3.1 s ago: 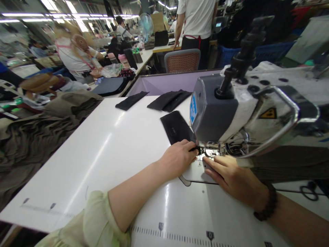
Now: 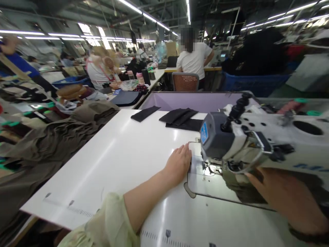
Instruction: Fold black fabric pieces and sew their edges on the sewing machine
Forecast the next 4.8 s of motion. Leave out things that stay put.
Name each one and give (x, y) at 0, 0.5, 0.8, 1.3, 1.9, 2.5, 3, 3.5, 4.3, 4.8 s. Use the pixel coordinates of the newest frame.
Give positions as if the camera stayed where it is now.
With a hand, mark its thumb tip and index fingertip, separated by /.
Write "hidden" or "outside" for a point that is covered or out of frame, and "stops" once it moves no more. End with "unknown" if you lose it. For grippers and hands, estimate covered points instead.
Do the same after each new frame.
black and olive fabric piece: hidden (267, 180) (272, 178) (280, 184) (211, 233) (197, 214) (198, 210) (195, 206) (194, 205) (199, 209)
left hand: (187, 160)/(191, 152) (191, 181)/(198, 172) (198, 197)/(205, 186) (216, 225)/(230, 205) (169, 220)/(175, 223) (161, 204)/(162, 210) (163, 202)/(168, 193) (164, 200)/(167, 189) (165, 197)/(168, 188) (163, 199)/(169, 191)
right hand: (247, 174)/(247, 176) (260, 172)/(260, 178) (248, 174)/(251, 178) (308, 222)/(304, 227) outside (236, 243)/(229, 231) (232, 230)/(229, 213) (229, 218)/(226, 208) (227, 212)/(224, 203) (228, 217)/(230, 208)

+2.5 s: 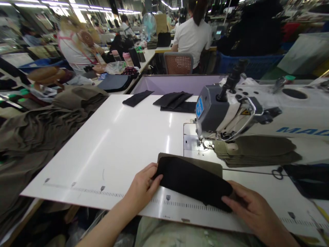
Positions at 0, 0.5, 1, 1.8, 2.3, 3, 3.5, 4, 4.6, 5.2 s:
black and olive fabric piece: (191, 180) (192, 177) (189, 174) (189, 174) (193, 177) (187, 175) (189, 173) (186, 165) (191, 142) (191, 140)
left hand: (160, 175)/(161, 180) (161, 174)/(165, 167) (162, 172)/(164, 164) (163, 170)/(165, 163) (161, 172)/(166, 166) (172, 174)/(179, 165) (189, 181)/(185, 159) (190, 179)/(186, 162) (197, 150)/(198, 144) (197, 149)/(197, 145)
right hand: (223, 195)/(217, 189) (220, 187)/(218, 177) (218, 179)/(216, 174) (216, 176)/(214, 171) (217, 180)/(218, 174) (213, 178)/(197, 173) (190, 185)/(189, 168) (199, 178)/(197, 164) (207, 161)/(203, 157) (207, 158)/(202, 154)

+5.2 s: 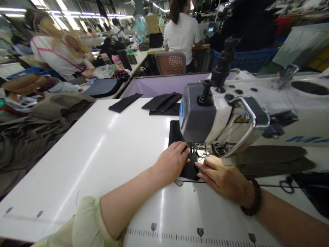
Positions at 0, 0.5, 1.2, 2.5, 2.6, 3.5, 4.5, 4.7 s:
black and olive fabric piece: (182, 149) (181, 145) (178, 130) (165, 168) (164, 165) (163, 143) (172, 162) (176, 159)
left hand: (189, 159)/(190, 154) (190, 173)/(189, 173) (186, 154)/(188, 154) (191, 184)/(188, 189) (189, 183)/(188, 188) (188, 158)/(190, 157) (153, 162)/(160, 150) (179, 178)/(184, 169)
right hand: (201, 172)/(196, 166) (200, 178)/(197, 174) (198, 170)/(194, 160) (205, 182)/(201, 184) (204, 181)/(200, 183) (204, 168)/(196, 160) (204, 171)/(197, 168) (201, 178)/(195, 175)

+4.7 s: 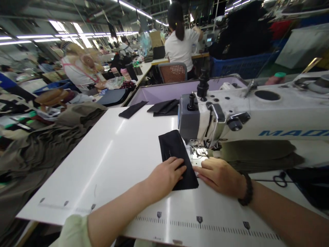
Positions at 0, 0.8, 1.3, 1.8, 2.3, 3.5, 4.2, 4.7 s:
black and olive fabric piece: (177, 156) (182, 147) (181, 146) (179, 135) (177, 131) (165, 148) (169, 165) (167, 153)
left hand: (180, 173)/(185, 165) (190, 161)/(190, 159) (190, 168)/(189, 169) (188, 157)/(191, 156) (187, 153)/(186, 157) (189, 159)/(187, 157) (194, 184)/(196, 180) (189, 170)/(194, 163)
right hand: (199, 173)/(195, 170) (198, 169)/(194, 163) (198, 172)/(195, 168) (198, 166)/(194, 161) (198, 165)/(194, 159) (197, 166)/(193, 159) (198, 180)/(200, 180) (198, 169)/(195, 162)

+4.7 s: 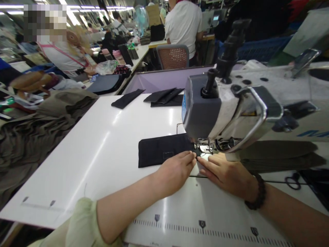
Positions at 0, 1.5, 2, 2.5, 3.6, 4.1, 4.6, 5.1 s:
black and olive fabric piece: (166, 149) (141, 119) stops
black and olive fabric piece: hidden hidden (257, 157) (270, 159) (188, 182) (184, 182) (179, 179) (177, 179)
left hand: (192, 169)/(197, 161) (171, 166)/(177, 156) (162, 212)/(175, 198) (173, 226)/(189, 209) (150, 186)/(157, 176) (149, 186)/(156, 175) (148, 182)/(154, 172) (149, 182)/(154, 172)

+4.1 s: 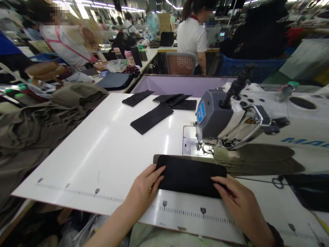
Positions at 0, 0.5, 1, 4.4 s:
black and olive fabric piece: (190, 175) (185, 172) (184, 172) (177, 176)
left hand: (160, 175)/(166, 167) (160, 172)/(164, 165) (160, 172)/(163, 165) (169, 181)/(157, 156)
right hand: (217, 185)/(212, 179) (214, 178)/(209, 171) (213, 176)/(206, 169) (190, 185)/(185, 169)

